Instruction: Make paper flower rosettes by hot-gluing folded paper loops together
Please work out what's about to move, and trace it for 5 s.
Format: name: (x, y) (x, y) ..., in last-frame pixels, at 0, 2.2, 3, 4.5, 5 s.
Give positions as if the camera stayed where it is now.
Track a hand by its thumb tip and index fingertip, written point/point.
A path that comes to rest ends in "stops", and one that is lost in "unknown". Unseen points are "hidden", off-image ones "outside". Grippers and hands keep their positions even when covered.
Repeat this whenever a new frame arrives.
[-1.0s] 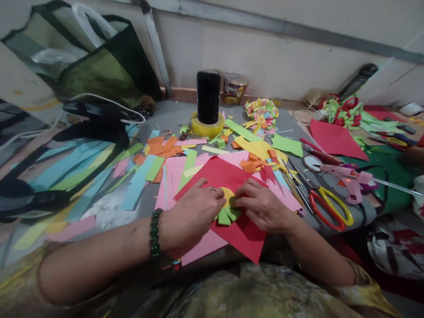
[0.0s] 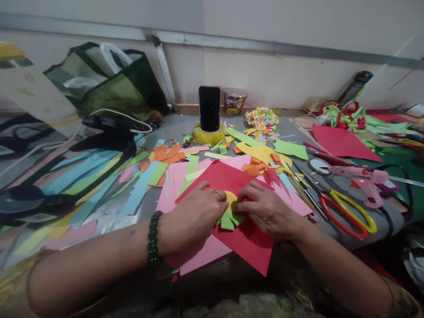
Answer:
pink hot glue gun: (365, 179) (310, 205) (269, 196) hidden (370, 172)
left hand: (213, 214)/(221, 218) (225, 218)/(227, 224) (223, 220)/(225, 225) (220, 219)/(225, 225) (222, 215)/(225, 226)
right hand: (247, 205)/(235, 214) (295, 215)/(280, 207) (259, 211)/(296, 226) unknown

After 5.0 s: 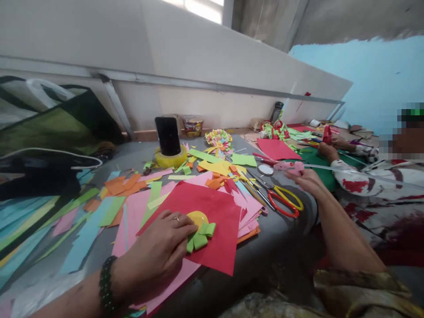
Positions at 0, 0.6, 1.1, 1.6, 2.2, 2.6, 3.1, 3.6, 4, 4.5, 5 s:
green and yellow paper rosette: (199, 230) (198, 230) (200, 229) (199, 230) (197, 233) (193, 236) (197, 233) stops
folded green paper loop: hidden hidden hidden hidden hidden (192, 213) (201, 218) (204, 220) (203, 222) (204, 225) (205, 218)
left hand: (188, 234)/(194, 245) (189, 234)/(194, 246) (187, 238)/(194, 244) (186, 237)/(194, 243) (189, 217)/(185, 227) (184, 214)/(182, 227) (177, 234)/(191, 231) (179, 235)/(200, 229) (181, 234)/(200, 232) (180, 234)/(199, 234) (181, 234)/(199, 236)
right hand: (280, 174)/(295, 181) (293, 184)/(301, 190) (202, 171)/(198, 175) (189, 170)/(181, 170) (188, 206)/(180, 210) (188, 220)/(180, 210) (204, 219)/(201, 218) (207, 221)/(203, 222) (206, 222)/(203, 225) (213, 212)/(200, 227) (212, 216)/(201, 233)

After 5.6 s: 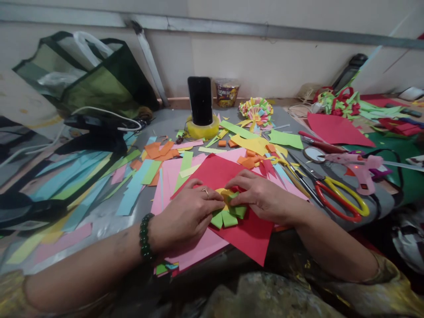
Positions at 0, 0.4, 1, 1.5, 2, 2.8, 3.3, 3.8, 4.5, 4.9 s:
green and yellow paper rosette: (227, 208) (227, 208) (227, 209) (224, 206) (225, 206) (225, 206) (228, 206) (222, 204) (225, 216) (200, 155)
left hand: (211, 208)/(227, 213) (211, 207)/(226, 212) (210, 210)/(227, 213) (191, 175)/(202, 175) (193, 187)/(213, 192) (201, 196)/(216, 198) (217, 209)/(224, 209) (210, 189)/(217, 191) (219, 200)/(219, 190) (201, 164)/(190, 164)
right hand: (243, 195)/(228, 208) (240, 194)/(228, 207) (241, 192)/(229, 205) (257, 173)/(246, 183) (255, 174)/(246, 187) (242, 182)/(231, 183) (232, 192)/(232, 191) (233, 195)/(229, 189) (224, 195)/(224, 194) (224, 130)/(222, 134)

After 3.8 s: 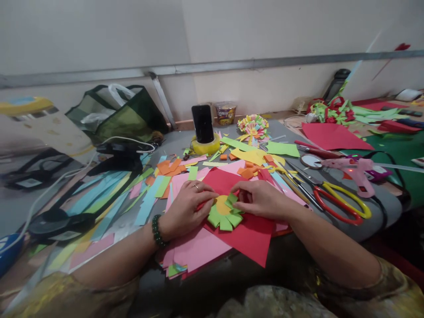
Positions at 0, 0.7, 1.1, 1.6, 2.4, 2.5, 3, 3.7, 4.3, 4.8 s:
green and yellow paper rosette: (225, 211) (227, 221) (202, 168) (207, 171) (207, 176) (207, 176) (207, 175) (208, 177) (202, 174) (202, 175)
left hand: (213, 198)/(220, 200) (220, 207)/(221, 198) (204, 176)/(195, 177) (209, 186)/(206, 174) (200, 174)/(201, 175) (197, 170)/(199, 174) (208, 180)/(205, 179) (212, 185)/(207, 182) (208, 182)/(203, 175) (209, 182)/(205, 179)
right hand: (235, 203)/(230, 198) (225, 202)/(225, 201) (219, 147)/(220, 150) (216, 179)/(209, 163) (214, 181)/(210, 164) (215, 180)/(211, 163) (214, 179)/(211, 162) (209, 182)/(210, 167) (210, 169)/(211, 163) (213, 180)/(210, 164)

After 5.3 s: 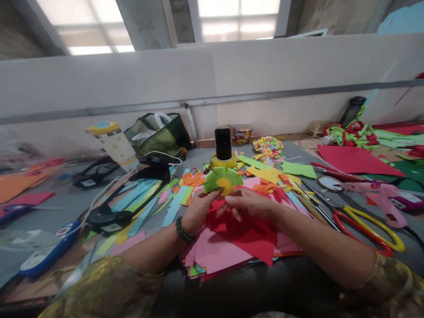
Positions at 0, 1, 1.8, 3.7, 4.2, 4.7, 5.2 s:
green and yellow paper rosette: (223, 182) hidden (229, 199) (239, 209) stops
pink hot glue gun: (378, 194) (378, 194) (378, 194) hidden (272, 216) stops
right hand: (222, 198)/(218, 205) (234, 207)/(235, 204) (279, 257)/(267, 237) unknown

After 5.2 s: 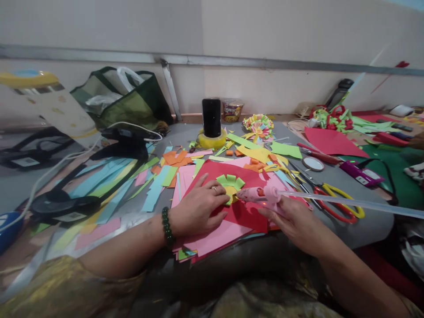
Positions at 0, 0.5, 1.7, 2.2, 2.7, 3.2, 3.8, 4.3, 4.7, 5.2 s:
pink hot glue gun: (264, 195) (271, 197) (356, 170) (363, 170) stops
right hand: (257, 202)/(269, 217) (265, 205)/(282, 223) (339, 173)/(352, 187) (316, 182)/(312, 185) (296, 176)/(289, 168) (306, 168)/(298, 159) (292, 157)/(283, 156) (286, 165)/(285, 169) (277, 167)/(280, 164) (278, 160)/(283, 158)

